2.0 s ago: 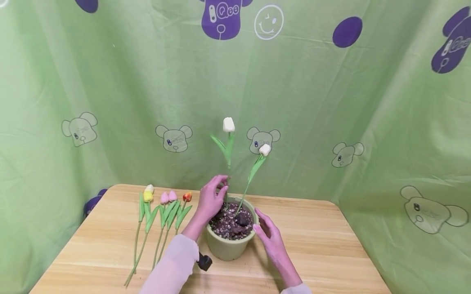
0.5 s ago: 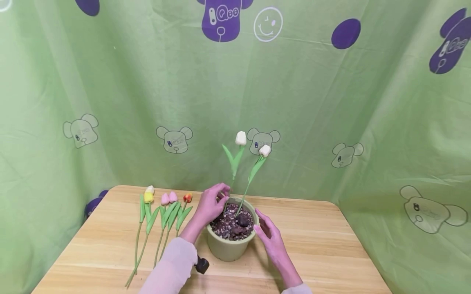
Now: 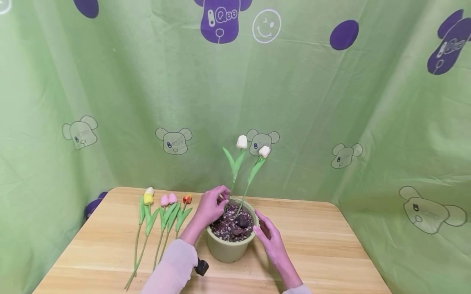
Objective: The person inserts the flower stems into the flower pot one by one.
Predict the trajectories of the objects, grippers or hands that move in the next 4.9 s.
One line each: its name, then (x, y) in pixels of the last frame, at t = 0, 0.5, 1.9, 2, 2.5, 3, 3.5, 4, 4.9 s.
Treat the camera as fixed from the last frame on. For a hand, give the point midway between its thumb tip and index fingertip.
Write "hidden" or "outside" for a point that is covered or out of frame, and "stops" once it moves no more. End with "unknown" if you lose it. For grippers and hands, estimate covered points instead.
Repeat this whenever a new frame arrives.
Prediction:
left hand: (241, 197) (242, 195) (240, 194) (240, 194) (239, 195) (240, 193) (238, 191) (225, 189) (158, 220)

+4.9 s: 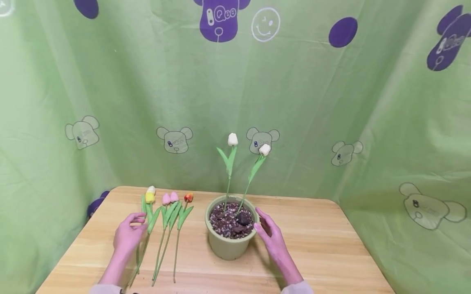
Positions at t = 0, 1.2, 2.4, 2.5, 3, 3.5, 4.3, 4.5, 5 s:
cream tulip: (144, 210) (141, 224) (143, 209) (145, 206) (154, 200) (163, 191) (191, 165) (194, 165) (202, 165)
left hand: (160, 218) (150, 231) (157, 220) (160, 218) (170, 212) (182, 204) (210, 182) (213, 181) (219, 180)

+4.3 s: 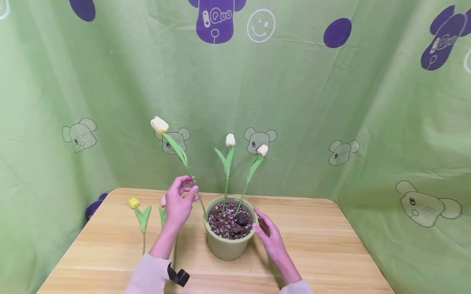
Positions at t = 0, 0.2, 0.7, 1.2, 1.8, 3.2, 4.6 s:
cream tulip: (187, 167) (190, 167) (199, 167) (205, 171) (211, 174) (217, 177) (211, 177)
left hand: (208, 182) (211, 181) (218, 181) (221, 182) (226, 186) (230, 195) (227, 186)

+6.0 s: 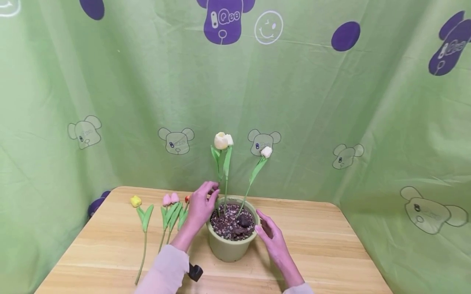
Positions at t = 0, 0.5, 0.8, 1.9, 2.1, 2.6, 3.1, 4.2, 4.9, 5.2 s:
cream tulip: (219, 177) (219, 179) (219, 179) (207, 178) (204, 177) (200, 177) (209, 175) (217, 181) (204, 178) (203, 178)

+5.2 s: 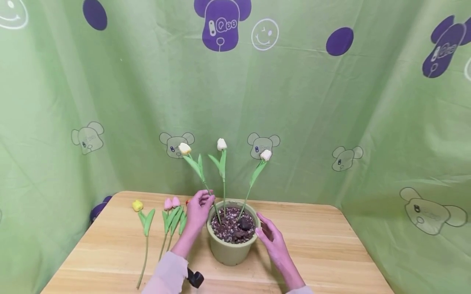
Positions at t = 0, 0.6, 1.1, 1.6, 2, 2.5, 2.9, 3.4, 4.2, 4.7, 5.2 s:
left hand: (226, 194) (224, 192) (228, 197) (228, 199) (228, 198) (217, 197) (191, 201) (163, 224) (160, 234) (160, 236) (162, 240)

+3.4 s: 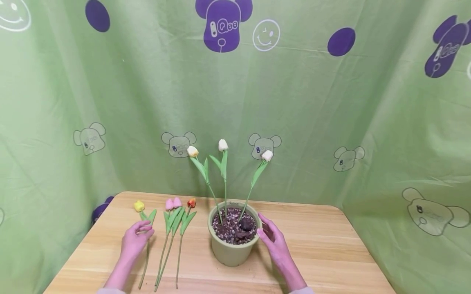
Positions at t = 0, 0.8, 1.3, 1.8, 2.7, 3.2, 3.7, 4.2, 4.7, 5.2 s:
yellow tulip: (149, 237) (149, 237) (148, 236) (150, 235) (150, 231) (152, 224) (161, 213) (175, 206) (184, 196) (199, 186)
left hand: (165, 224) (162, 235) (162, 236) (163, 240) (163, 235) (165, 227) (173, 219) (186, 213) (198, 206) (212, 198)

